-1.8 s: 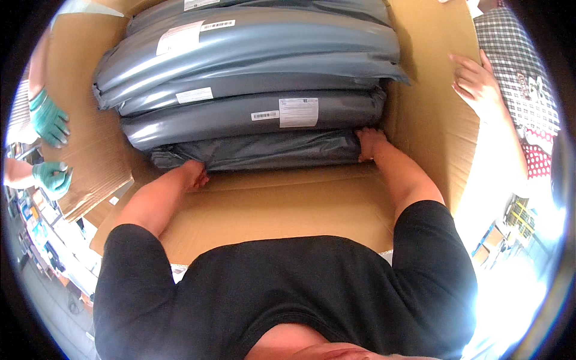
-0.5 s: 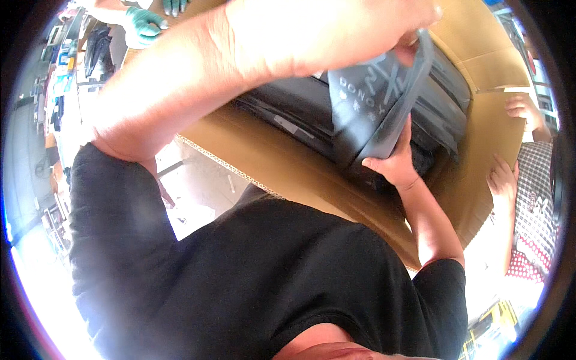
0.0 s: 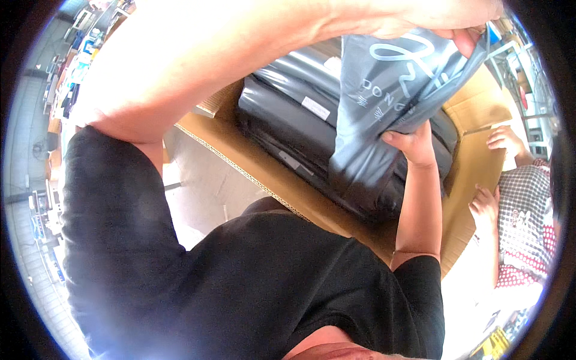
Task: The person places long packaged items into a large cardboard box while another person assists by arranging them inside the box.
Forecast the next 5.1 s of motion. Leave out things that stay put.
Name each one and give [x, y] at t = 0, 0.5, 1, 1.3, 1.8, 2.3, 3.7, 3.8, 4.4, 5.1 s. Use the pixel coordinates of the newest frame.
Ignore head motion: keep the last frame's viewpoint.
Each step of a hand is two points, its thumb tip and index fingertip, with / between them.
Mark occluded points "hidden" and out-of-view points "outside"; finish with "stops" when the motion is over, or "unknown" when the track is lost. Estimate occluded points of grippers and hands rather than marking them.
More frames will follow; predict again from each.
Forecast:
long gray plastic package with printed logo: [383, 112] [346, 85] [342, 130] [342, 134] [343, 135] hidden [339, 128] [339, 127] [342, 129] [347, 131]
left hand: [457, 17]/[466, 13] [300, 34]/[307, 42] [304, 84]/[304, 94] [304, 120]/[298, 120] [261, 136]/[259, 128] [270, 132]/[271, 121] [264, 117]/[261, 106] [264, 117]/[262, 106] [267, 124]/[266, 112] [266, 126]/[263, 119]
right hand: [381, 136]/[399, 84] [393, 142]/[396, 81] [359, 153]/[373, 124] [356, 164]/[365, 132] [361, 169]/[372, 133] unknown

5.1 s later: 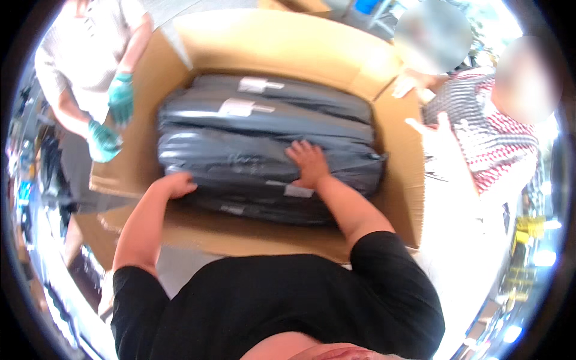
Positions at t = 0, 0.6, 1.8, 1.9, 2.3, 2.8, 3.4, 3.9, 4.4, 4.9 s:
left hand: [196, 188]/[192, 183] [193, 191]/[189, 180] [197, 186]/[195, 175] [190, 188]/[187, 176] [178, 166]/[173, 158] [179, 169]/[178, 171] [181, 172]/[179, 174] [179, 172]/[179, 175] [181, 173]/[179, 169] [181, 184]/[180, 180]

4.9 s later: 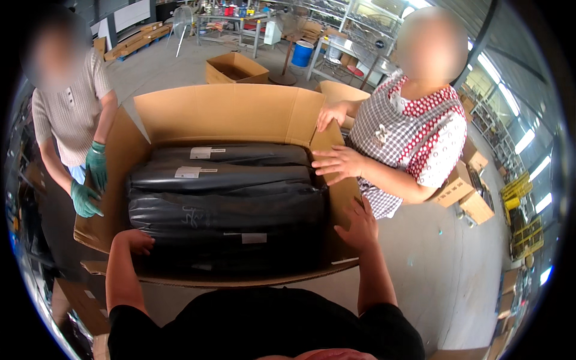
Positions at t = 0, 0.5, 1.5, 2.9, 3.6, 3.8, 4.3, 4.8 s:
left hand: [150, 243]/[149, 241] [159, 231]/[155, 236] [100, 203]/[82, 208] [128, 214]/[115, 213] [137, 219]/[126, 212] [139, 217]/[127, 209] [152, 233]/[142, 217] [248, 294]/[241, 281]
right hand: [339, 227]/[346, 208] [349, 224]/[353, 205] [354, 226]/[356, 208] [345, 224]/[350, 211] [347, 227]/[351, 212] [343, 231]/[346, 213] [351, 223]/[347, 198] [366, 224]/[360, 215]

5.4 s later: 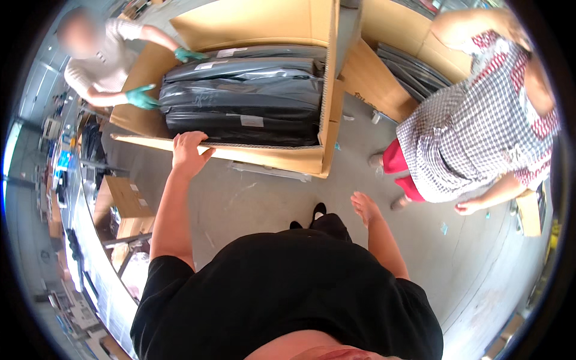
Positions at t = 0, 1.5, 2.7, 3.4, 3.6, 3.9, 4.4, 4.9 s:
long gray plastic package with white label: [232, 120] [232, 120] [232, 120] [249, 138] [249, 136] [249, 138] [246, 133] [245, 142]
left hand: [210, 150]/[205, 138] [208, 157]/[200, 136] [252, 84]/[241, 101] [286, 153]/[299, 158] [281, 151]/[294, 152] [287, 152]/[301, 155] [296, 117]/[290, 146] [293, 145]/[298, 149]
right hand: [358, 194]/[354, 193] [372, 126]/[368, 133] [297, 52]/[295, 50] [304, 98]/[304, 87] [317, 107]/[305, 90] [303, 96]/[303, 85] [316, 107]/[304, 89] [293, 107]/[286, 109]

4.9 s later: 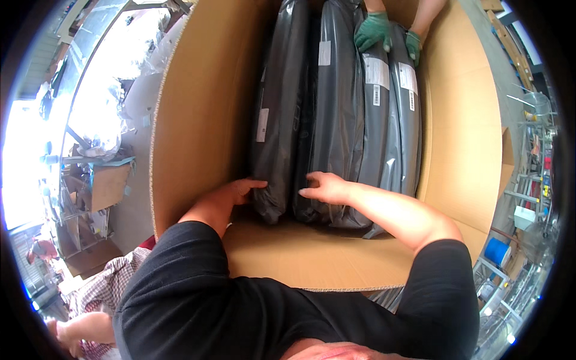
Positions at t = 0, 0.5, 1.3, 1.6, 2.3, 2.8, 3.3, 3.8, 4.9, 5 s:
long gray plastic package with white label: [284, 112] [289, 108] [314, 93] [322, 112] [301, 129] [290, 131] [336, 239] [86, 202] [69, 131] [69, 132]
left hand: [266, 184]/[270, 184] [260, 152]/[260, 163] [294, 159]/[306, 162] [278, 218]/[296, 204] [156, 304]/[201, 270] [168, 328]/[164, 263] outside/[141, 342] [104, 334]/[72, 307] [59, 158]/[62, 155] [60, 157]/[63, 155]
right hand: [303, 194]/[311, 176] [276, 166]/[293, 160] [319, 136]/[303, 142] [317, 192]/[306, 173] [195, 316]/[189, 268] [202, 328]/[191, 287] outside/[246, 348] [112, 337]/[94, 313] [64, 144]/[74, 149] [67, 144]/[78, 147]

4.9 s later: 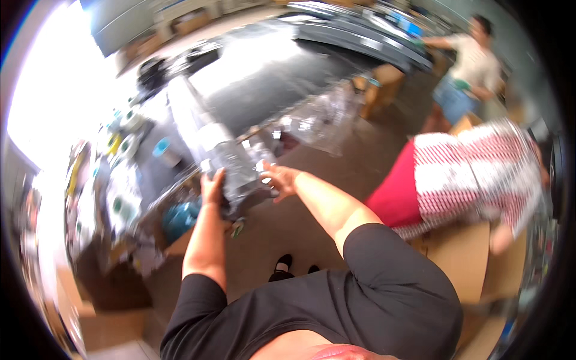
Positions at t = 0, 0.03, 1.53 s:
left hand: [222, 170]/[216, 169] [221, 169]/[215, 169] [480, 224]/[489, 222]
right hand: [261, 163]/[258, 180] [268, 167]/[268, 182] [490, 270]/[494, 266]

